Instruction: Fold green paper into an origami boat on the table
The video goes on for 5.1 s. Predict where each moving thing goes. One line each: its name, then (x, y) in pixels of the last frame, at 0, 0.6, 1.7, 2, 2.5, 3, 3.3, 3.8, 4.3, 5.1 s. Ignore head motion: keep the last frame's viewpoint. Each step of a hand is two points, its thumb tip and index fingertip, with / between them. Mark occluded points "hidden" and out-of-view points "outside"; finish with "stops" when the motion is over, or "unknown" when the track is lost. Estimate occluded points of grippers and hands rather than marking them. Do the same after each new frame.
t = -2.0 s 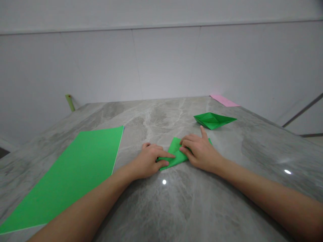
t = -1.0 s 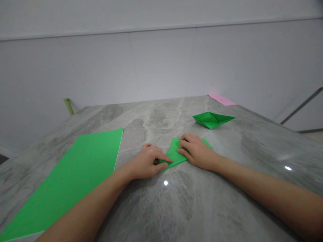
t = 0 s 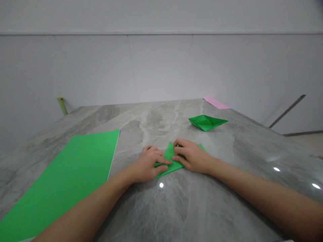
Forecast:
partly folded green origami paper: (173, 160) (173, 166) (172, 166) (172, 166) (172, 166) (171, 166) (171, 166) (171, 162) (163, 154) (164, 152)
left hand: (167, 169)/(173, 167) (165, 184)/(175, 176) (164, 183)/(171, 180) (162, 184)/(171, 179) (161, 183)/(170, 180) (159, 183)/(172, 178) (156, 186)/(172, 176) (157, 187)/(173, 166) (162, 176)/(164, 154) unknown
right hand: (173, 158)/(176, 159) (172, 164)/(177, 166) (171, 163)/(177, 165) (171, 163)/(177, 165) (172, 164)/(177, 166) (171, 164)/(176, 165) (171, 164)/(177, 165) (178, 145)/(175, 140) (177, 177)/(165, 176) (175, 178)/(167, 175)

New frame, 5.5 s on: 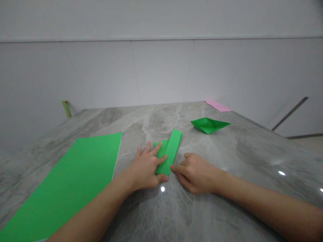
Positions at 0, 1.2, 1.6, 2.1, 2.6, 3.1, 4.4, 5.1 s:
partly folded green origami paper: (168, 153) (168, 161) (168, 172) (167, 171) (167, 171) (167, 171) (167, 170) (173, 157)
left hand: (167, 181)/(167, 158) (168, 192)/(175, 187) (167, 190)/(172, 185) (167, 191)/(172, 185) (167, 191)/(172, 185) (168, 191)/(173, 185) (169, 185)/(171, 147) (177, 166)/(168, 141)
right hand: (178, 176)/(176, 176) (179, 175)/(183, 177) (182, 186)/(183, 189) (181, 178)/(185, 182) (181, 168)/(185, 173) (182, 155)/(185, 159) (182, 149)/(179, 140) (181, 147)/(181, 146)

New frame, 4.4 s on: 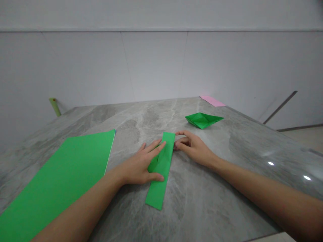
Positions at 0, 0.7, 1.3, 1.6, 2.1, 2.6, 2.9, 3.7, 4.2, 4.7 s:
partly folded green origami paper: (161, 166) (166, 153) (164, 163) (164, 161) (166, 159) (165, 156) (163, 156) (159, 165) (162, 163) (164, 164)
left hand: (163, 180)/(165, 143) (170, 162)/(162, 137) (184, 179)/(173, 141) (179, 176)/(168, 138) (174, 166)/(166, 136) (166, 162)/(163, 134) (159, 159)/(162, 135) (166, 161)/(168, 137) (158, 158)/(167, 144) (156, 157)/(166, 145)
right hand: (176, 145)/(173, 136) (174, 142)/(174, 141) (168, 168)/(160, 138) (168, 165)/(160, 141) (170, 160)/(161, 140) (171, 159)/(164, 136) (172, 157)/(166, 135) (169, 164)/(162, 139) (172, 163)/(158, 140) (173, 156)/(160, 151)

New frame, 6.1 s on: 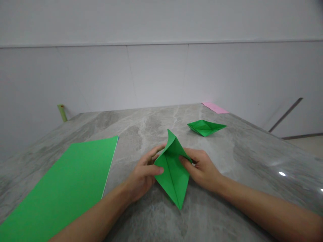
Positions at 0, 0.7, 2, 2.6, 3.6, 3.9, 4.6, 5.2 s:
partly folded green origami paper: (174, 169) (171, 172) (184, 164) (186, 167) (181, 182) (183, 185) (180, 192) (175, 194)
left hand: (165, 171)/(169, 146) (159, 166)/(169, 150) (166, 170)/(173, 153) (164, 165)/(171, 164) (170, 174)/(175, 153) (172, 183)/(178, 156) (170, 161)/(168, 171) (169, 161)/(166, 172)
right hand: (181, 158)/(177, 165) (178, 164)/(168, 159) (179, 164)/(176, 163) (177, 164)/(175, 164) (180, 157)/(179, 164) (181, 157)/(178, 156) (182, 164)/(178, 168) (183, 167)/(178, 172)

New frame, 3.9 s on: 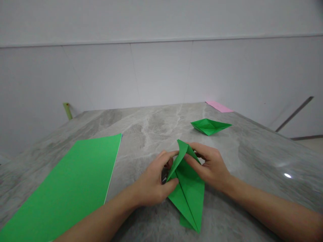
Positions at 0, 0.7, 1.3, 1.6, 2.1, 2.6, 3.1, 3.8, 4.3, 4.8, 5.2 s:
partly folded green origami paper: (187, 184) (185, 190) (180, 191) (180, 194) (180, 195) (180, 194) (180, 195) (180, 196) (187, 198) (189, 174) (179, 169)
left hand: (175, 181)/(182, 154) (174, 159)/(172, 169) (174, 159)/(169, 170) (175, 161)/(171, 171) (175, 162)/(173, 171) (175, 161)/(172, 172) (175, 162)/(173, 172) (176, 163)/(173, 174) (176, 163)/(174, 173) (180, 186)/(181, 153) (174, 160)/(172, 168)
right hand: (185, 155)/(182, 154) (186, 162)/(182, 166) (187, 165)/(182, 170) (188, 168)/(183, 173) (190, 170)/(186, 177) (190, 175)/(188, 177) (189, 178)/(189, 179) (190, 182)/(186, 183) (190, 169)/(190, 173) (183, 148)/(186, 156) (188, 143)/(185, 144)

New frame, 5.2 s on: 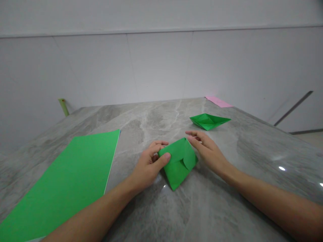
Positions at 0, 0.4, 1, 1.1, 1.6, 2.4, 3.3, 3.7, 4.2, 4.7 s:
partly folded green origami paper: (178, 163) (178, 166) (178, 167) (181, 170) (182, 173) (182, 174) (180, 175) (178, 167) (174, 156) (175, 159)
left hand: (172, 154)/(170, 162) (178, 169)/(170, 146) (170, 160)/(169, 164) (172, 163)/(173, 165) (171, 163)/(172, 165) (174, 165)/(175, 167) (174, 163)/(181, 147) (172, 155)/(169, 142) (177, 162)/(177, 154) (171, 152)/(175, 154)
right hand: (187, 137)/(183, 138) (182, 151)/(185, 163) (181, 153)/(187, 164) (180, 155)/(185, 164) (180, 156)/(182, 164) (179, 156)/(185, 164) (185, 146)/(191, 163) (182, 148)/(191, 161) (186, 145)/(187, 148) (184, 146)/(182, 151)

